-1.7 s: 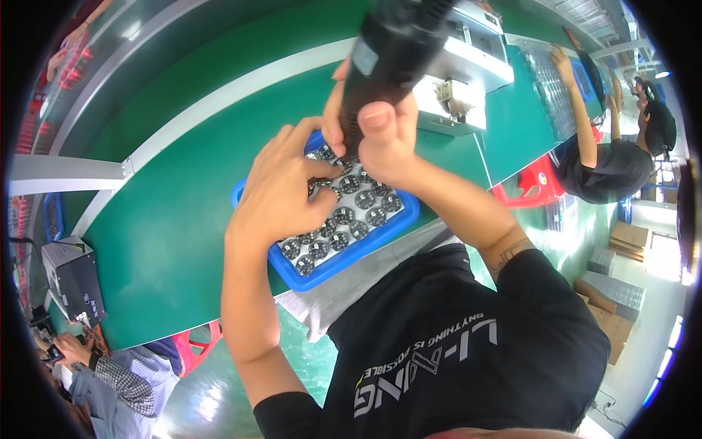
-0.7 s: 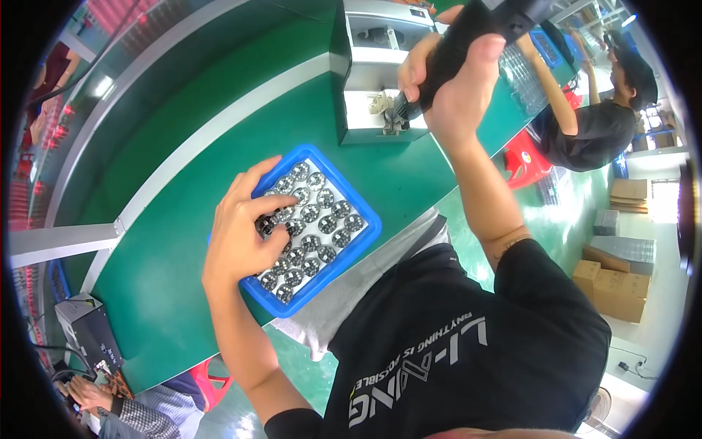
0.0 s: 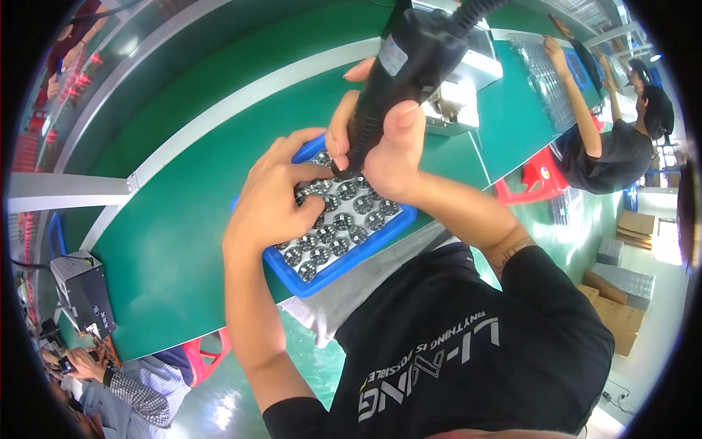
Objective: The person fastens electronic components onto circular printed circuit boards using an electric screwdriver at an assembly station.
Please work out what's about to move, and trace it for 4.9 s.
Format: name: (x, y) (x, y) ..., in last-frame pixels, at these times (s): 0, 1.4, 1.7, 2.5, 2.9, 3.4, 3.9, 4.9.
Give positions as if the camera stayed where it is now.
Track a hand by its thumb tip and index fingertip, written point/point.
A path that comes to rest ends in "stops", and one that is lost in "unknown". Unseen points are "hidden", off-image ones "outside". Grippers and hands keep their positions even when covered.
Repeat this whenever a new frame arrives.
black electric screwdriver: (399, 79) (530, 60) (500, 66) (373, 100) (331, 77) (524, 66) (522, 57) (348, 94)
left hand: (311, 199)/(327, 175) (281, 190)/(301, 160) (291, 198)/(309, 173) (301, 211)/(317, 186) (300, 212)/(314, 189) (297, 210)/(316, 185) (291, 210)/(313, 186) (290, 207)/(308, 188)
right hand: (420, 111)/(346, 73) (579, 121)/(548, 52) (567, 71)/(502, 32) (377, 146)/(325, 85) (317, 122)/(288, 93) (573, 95)/(494, 17) (587, 91)/(520, 25) (345, 143)/(301, 99)

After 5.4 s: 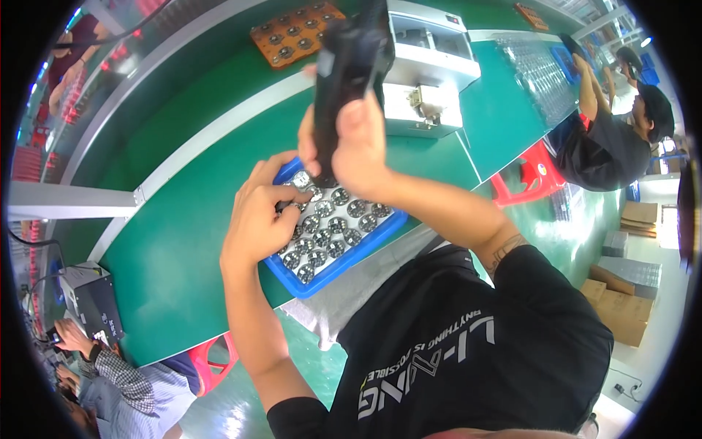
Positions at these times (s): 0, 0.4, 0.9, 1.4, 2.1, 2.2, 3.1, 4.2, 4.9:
black electric screwdriver: (346, 77) (510, 57) (475, 72) (337, 110) (310, 130) (295, 128) (502, 62) (302, 125) (314, 92)
left hand: (290, 208)/(302, 196) (283, 207)/(301, 186) (266, 213)/(279, 193) (280, 229)/(297, 207) (282, 231)/(296, 209) (280, 232)/(294, 211) (273, 233)/(299, 204) (275, 230)/(292, 211) (287, 238)/(291, 215)
right hand: (359, 98)/(310, 71) (549, 50)/(490, 16) (539, 66)/(449, 34) (366, 150)/(286, 100) (305, 186)/(271, 128) (294, 182)/(264, 127) (570, 98)/(523, 44) (315, 173)/(267, 131) (317, 124)/(293, 93)

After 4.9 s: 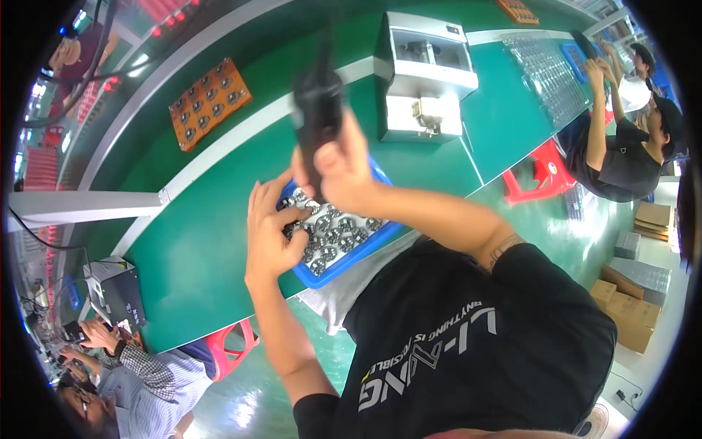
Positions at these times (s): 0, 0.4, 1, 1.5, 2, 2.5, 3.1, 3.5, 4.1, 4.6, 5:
black electric screwdriver: (319, 115) (510, 78) (492, 65) (377, 141) (329, 170) (291, 153) (515, 90) (508, 81) (309, 155) (298, 168) (296, 173)
left hand: (300, 235)/(304, 215) (282, 247)/(264, 213) (284, 241)/(277, 213) (301, 222)/(293, 217) (304, 221)/(298, 221) (303, 220)/(298, 222) (301, 221)/(295, 220) (288, 222)/(292, 218) (265, 229)/(288, 215) (294, 229)/(289, 217) (301, 226)/(292, 220)
right hand: (321, 147)/(302, 113) (544, 96)/(485, 50) (519, 70)/(473, 43) (438, 162)/(338, 109) (372, 206)/(301, 141) (289, 196)/(271, 150) (566, 122)/(496, 48) (540, 92)/(488, 54) (328, 184)/(276, 137) (304, 205)/(272, 152) (303, 214)/(269, 157)

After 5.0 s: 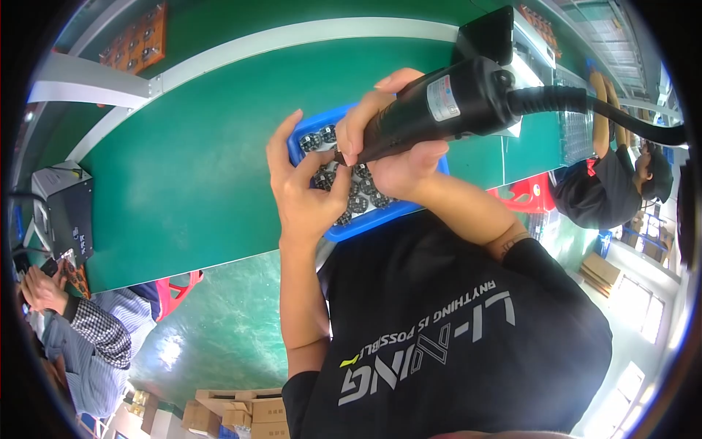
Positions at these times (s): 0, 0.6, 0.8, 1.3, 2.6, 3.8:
black electric screwdriver: (433, 110) (433, 111) (429, 109) (416, 88) (491, 107) (488, 119)
left hand: (339, 167)/(331, 157) (342, 163)/(329, 157) (341, 164)/(330, 157) (339, 161)/(332, 161) (315, 172)/(311, 165) (322, 169)/(319, 163)
right hand: (449, 162)/(375, 75) (451, 160)/(379, 73) (448, 157)/(376, 73) (418, 128)/(355, 76) (530, 152)/(440, 60) (526, 173)/(442, 60)

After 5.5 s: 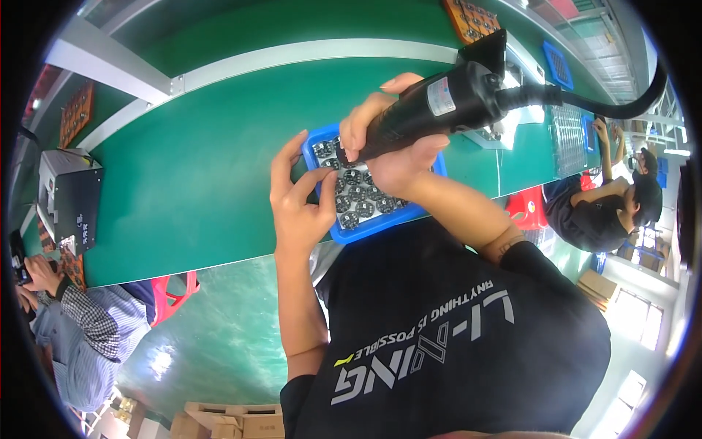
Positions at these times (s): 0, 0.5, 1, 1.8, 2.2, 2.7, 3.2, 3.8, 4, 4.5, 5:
black electric screwdriver: (428, 110) (409, 122) (407, 127) (412, 87) (548, 124) (583, 144) (569, 112) (585, 135) (568, 125) (436, 107) (408, 116)
right hand: (453, 150)/(383, 78) (426, 166)/(368, 90) (417, 175)/(367, 94) (435, 125)/(366, 67) (580, 161)/(542, 83) (602, 181)/(586, 117) (587, 133)/(546, 93) (605, 163)/(573, 106) (593, 157)/(551, 95) (464, 142)/(384, 82) (428, 149)/(362, 92)

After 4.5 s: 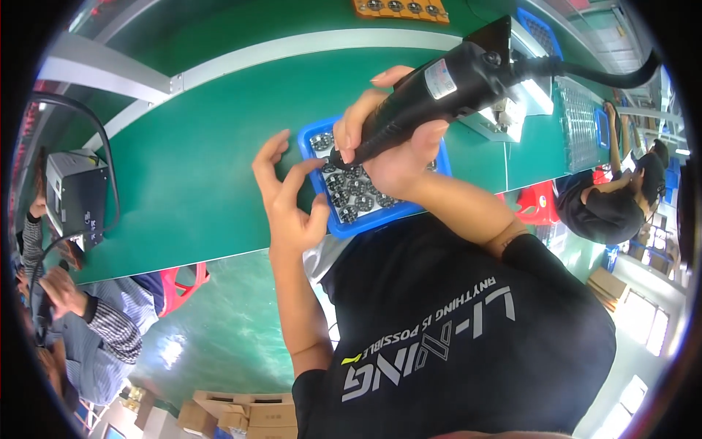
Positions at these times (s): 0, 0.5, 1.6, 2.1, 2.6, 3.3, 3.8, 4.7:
black electric screwdriver: (428, 97) (397, 107) (475, 78) (595, 130) (574, 121) (537, 94) (544, 96) (613, 132)
left hand: (319, 195)/(317, 164) (325, 187)/(320, 165) (333, 178)/(323, 165) (414, 149)/(414, 127) (431, 143)/(429, 121) (449, 141)/(443, 121) (460, 139)/(455, 120) (485, 143)/(479, 123)
right hand: (457, 135)/(374, 72) (417, 142)/(352, 84) (501, 116)/(433, 50) (618, 163)/(585, 98) (600, 145)/(562, 95) (556, 115)/(516, 70) (559, 116)/(522, 72) (631, 155)/(605, 107)

